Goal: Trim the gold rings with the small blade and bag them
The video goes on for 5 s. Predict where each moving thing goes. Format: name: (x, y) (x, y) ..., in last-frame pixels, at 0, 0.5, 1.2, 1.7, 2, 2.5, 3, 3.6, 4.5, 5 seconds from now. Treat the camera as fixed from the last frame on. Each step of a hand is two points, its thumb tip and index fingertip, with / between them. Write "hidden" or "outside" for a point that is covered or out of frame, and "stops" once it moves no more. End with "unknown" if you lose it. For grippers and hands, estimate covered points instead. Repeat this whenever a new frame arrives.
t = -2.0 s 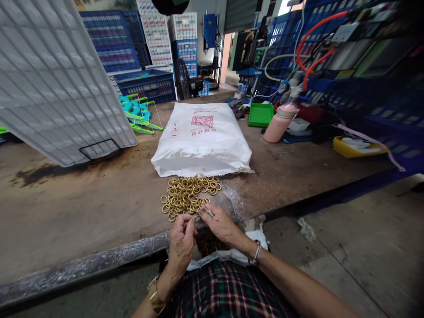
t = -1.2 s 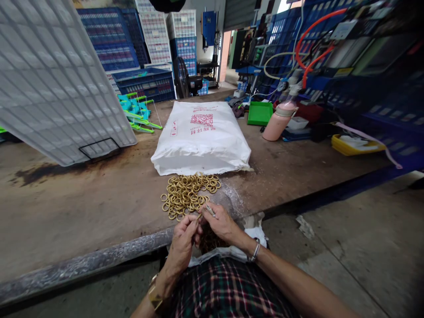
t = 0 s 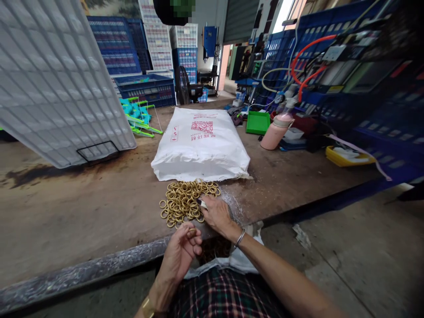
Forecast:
small blade with pale handle: (202, 203) (206, 204) (207, 207) (207, 215) (207, 214) (201, 225) (211, 207) (206, 206) (205, 215) (206, 214)
gold ring: hidden (201, 204) (196, 216) (197, 221) (196, 221) (194, 225) (199, 226) (189, 236) hidden hidden
left hand: (190, 225)/(191, 227) (192, 212)/(191, 216) (196, 218)/(199, 221) (196, 220)/(197, 228) (195, 220)/(195, 229) (193, 220)/(194, 228) (197, 226)/(198, 235) (190, 220)/(191, 224) (194, 222)/(196, 229) (193, 223)/(192, 231)
right hand: (202, 206)/(201, 204) (205, 206)/(199, 201) (199, 210)/(202, 222) (198, 214)/(200, 221) (198, 213)/(200, 221) (205, 228)/(200, 229) (213, 211)/(208, 210) (207, 210)/(203, 208) (197, 217)/(198, 222) (198, 215)/(199, 223)

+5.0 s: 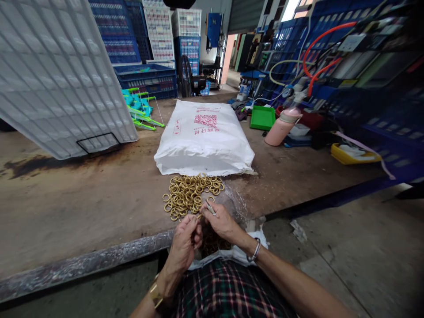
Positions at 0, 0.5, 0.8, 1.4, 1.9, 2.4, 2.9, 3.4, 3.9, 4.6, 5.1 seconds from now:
small blade with pale handle: (211, 208) (203, 219) (212, 208) (212, 197) (215, 199) (217, 199) (214, 199) (216, 201) (206, 212) (205, 211) (212, 201)
gold ring: (199, 217) (199, 218) (206, 229) (196, 222) (194, 229) hidden hidden hidden hidden hidden hidden
gold ring: hidden hidden hidden hidden (212, 205) (208, 209) (204, 207) (204, 206) (200, 209) stops
left hand: (198, 217)/(197, 225) (196, 216)/(196, 224) (203, 226)/(202, 237) (197, 222)/(199, 226) (194, 215)/(197, 224) (207, 212)/(206, 208) (205, 206)/(205, 212) (205, 206)/(204, 215) (202, 205)/(202, 212) (200, 206)/(199, 217) (200, 210)/(198, 217)
right hand: (203, 209)/(204, 217) (208, 226)/(201, 223) (214, 214)/(210, 212) (210, 200)/(211, 195) (214, 201)/(212, 201) (208, 203)/(210, 207) (204, 202)/(207, 209) (209, 202)/(208, 210) (211, 212)/(205, 213) (212, 212)/(207, 209) (202, 200)/(203, 209)

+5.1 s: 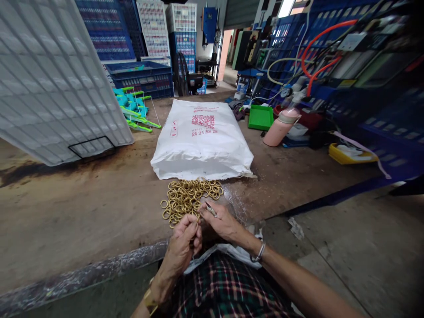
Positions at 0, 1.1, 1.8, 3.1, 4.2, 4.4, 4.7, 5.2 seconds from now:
small blade with pale handle: (211, 209) (204, 220) (202, 216) (210, 200) (204, 207) (206, 208) (200, 221) (215, 208)
gold ring: hidden hidden hidden (200, 209) (195, 219) (194, 219) (194, 223) (205, 241)
left hand: (198, 220)/(197, 227) (195, 220)/(194, 227) (197, 228)/(196, 237) (196, 218)/(196, 215) (195, 221)/(195, 229) (193, 220)/(193, 230) (192, 221)/(192, 229) (200, 243)/(199, 253)
right hand: (201, 209)/(202, 218) (205, 222)/(201, 225) (212, 220)/(205, 215) (204, 206)/(200, 205) (196, 213)/(196, 219) (198, 210)/(198, 217) (206, 226)/(200, 227) (215, 213)/(211, 213)

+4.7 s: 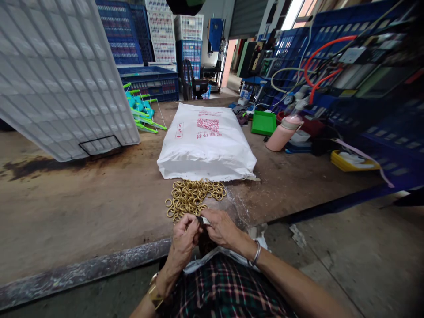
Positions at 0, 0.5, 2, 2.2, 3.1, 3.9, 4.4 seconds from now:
small blade with pale handle: (204, 220) (219, 208) (242, 226) (232, 197) (217, 182) (199, 169) (207, 174)
gold ring: (199, 221) (210, 237) hidden hidden hidden hidden hidden
left hand: (198, 218)/(197, 227) (206, 238)/(204, 249) (223, 265)/(223, 270) (216, 260)/(218, 266) (187, 187)/(187, 182) (174, 201)/(176, 196) (171, 203)/(171, 198)
right hand: (210, 225)/(204, 226) (219, 213)/(214, 213) (237, 220)/(232, 223) (233, 200)/(226, 195) (217, 185)/(212, 181) (202, 172)/(201, 169) (205, 177)/(200, 174)

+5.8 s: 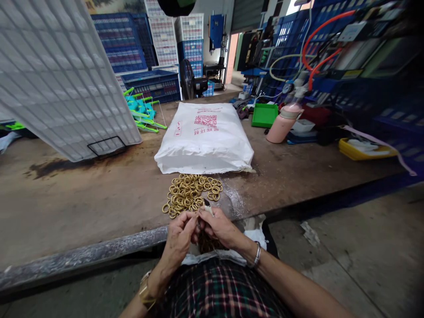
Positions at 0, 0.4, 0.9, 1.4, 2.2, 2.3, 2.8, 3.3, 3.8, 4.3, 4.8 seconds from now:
small blade with pale handle: (208, 208) (208, 210) (207, 211) (200, 222) (206, 202) (204, 200) (204, 200) (202, 208) (202, 206) (199, 218) (206, 207)
gold ring: (197, 216) (197, 217) (196, 217) (194, 221) (195, 223) (192, 225) (184, 229) hidden hidden hidden hidden
gold ring: hidden hidden hidden hidden hidden hidden hidden (194, 210) (194, 214) (193, 217) (199, 224)
left hand: (198, 217)/(200, 223) (198, 218)/(198, 224) (197, 218)/(198, 225) (195, 218)/(195, 224) (197, 223)/(197, 230) (194, 221)/(193, 227) (186, 213)/(188, 219) (195, 212)/(196, 214) (194, 215)/(195, 221) (191, 214)/(191, 220) (196, 223)/(195, 233)
right hand: (198, 210)/(201, 221) (197, 212)/(199, 223) (197, 210)/(197, 220) (206, 226)/(199, 227) (207, 205)/(202, 201) (203, 203)/(200, 198) (203, 201)/(201, 204) (196, 211)/(199, 218) (194, 209)/(198, 220) (202, 222)/(198, 224) (209, 212)/(203, 210)

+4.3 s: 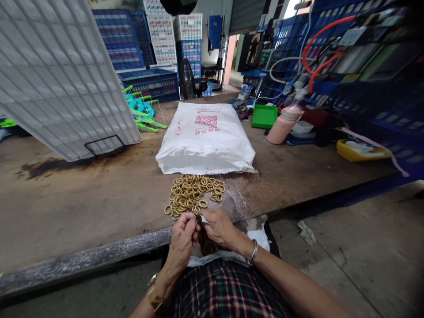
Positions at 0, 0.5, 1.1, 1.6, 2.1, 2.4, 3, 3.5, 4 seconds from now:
small blade with pale handle: (203, 219) (209, 208) (205, 200) (207, 207) (207, 208) (209, 206) (202, 218) (209, 207) (205, 201)
gold ring: (197, 219) (205, 226) (189, 230) hidden hidden hidden hidden hidden hidden
gold ring: hidden hidden hidden (198, 208) (197, 213) (197, 214) (196, 217) (201, 224) (187, 228)
left hand: (196, 216)/(195, 222) (202, 225)/(201, 235) (191, 218)/(191, 220) (196, 209)/(197, 215) (197, 213)/(198, 222) (196, 215)/(196, 223) (197, 215)/(195, 224) (199, 223)/(197, 233) (189, 217)/(189, 218)
right hand: (206, 223)/(202, 225) (212, 213)/(207, 211) (209, 203)/(206, 200) (202, 208)/(199, 209) (198, 208)/(201, 215) (201, 205)/(201, 213) (209, 223)/(202, 223) (213, 213)/(208, 212) (205, 204)/(205, 201)

